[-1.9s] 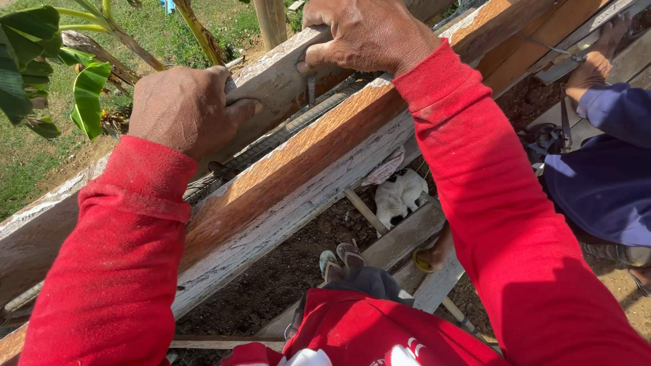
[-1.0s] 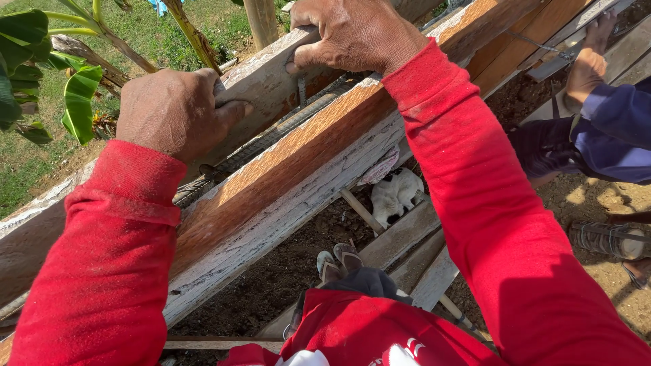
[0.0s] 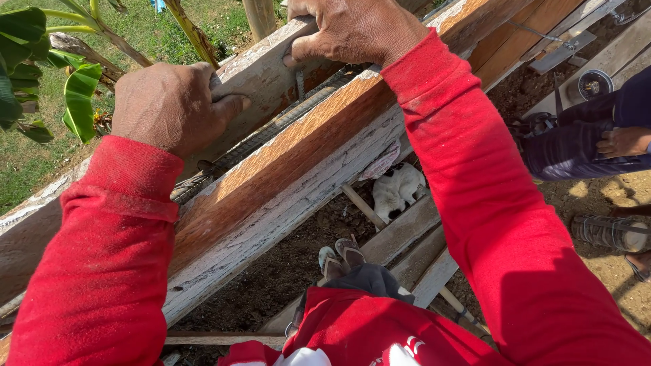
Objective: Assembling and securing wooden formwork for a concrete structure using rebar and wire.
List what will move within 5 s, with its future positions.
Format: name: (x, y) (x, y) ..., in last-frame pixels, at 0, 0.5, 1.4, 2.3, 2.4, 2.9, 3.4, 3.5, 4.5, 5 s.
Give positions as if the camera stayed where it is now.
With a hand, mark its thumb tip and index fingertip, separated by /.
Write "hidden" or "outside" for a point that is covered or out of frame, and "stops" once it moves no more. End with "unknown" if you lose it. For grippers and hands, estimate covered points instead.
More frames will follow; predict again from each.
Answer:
left hand: (243, 103)/(205, 93) (240, 100)/(196, 92) (227, 99)/(178, 92) (222, 102)/(173, 95) (222, 102)/(173, 95) (223, 104)/(174, 101) (222, 105)/(173, 101) (223, 105)/(173, 102) (219, 106)/(168, 106) (207, 112)/(163, 102)
right hand: (288, 61)/(300, 24) (288, 58)/(303, 22) (387, 89)/(438, 51) (382, 94)/(435, 54) unknown

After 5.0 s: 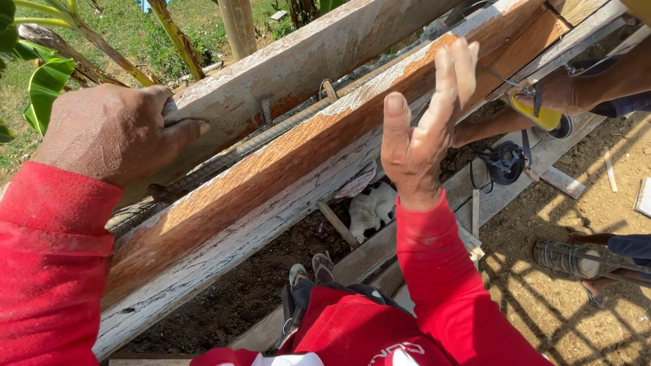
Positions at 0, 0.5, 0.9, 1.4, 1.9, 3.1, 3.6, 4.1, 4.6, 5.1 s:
left hand: (199, 130)/(154, 117) (200, 127)/(152, 116) (198, 127)/(153, 117) (201, 128)/(154, 118) (197, 115)/(152, 105) (211, 116)/(164, 107) (214, 119)/(168, 106) stops
right hand: (397, 89)/(457, 52) (329, 53)/outside (321, 56)/(348, 17) (320, 57)/(347, 23) (317, 56)/(339, 17) (329, 51)/(357, 15) (332, 48)/(356, 11) (334, 49)/(349, 7) stops

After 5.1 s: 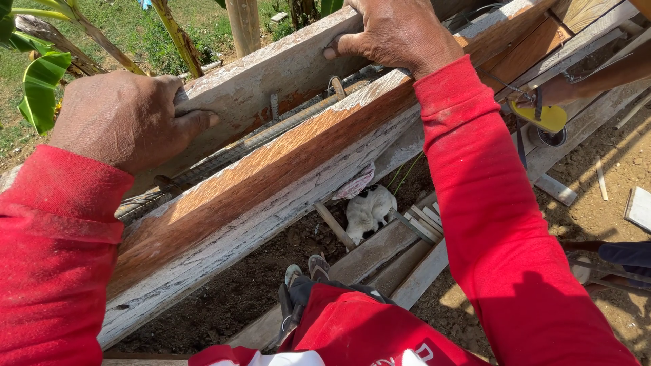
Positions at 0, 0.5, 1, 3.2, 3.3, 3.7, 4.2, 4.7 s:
right hand: (333, 52)/(345, 8) (333, 53)/(345, 8) (332, 54)/(344, 5) (339, 49)/(359, 28) unknown

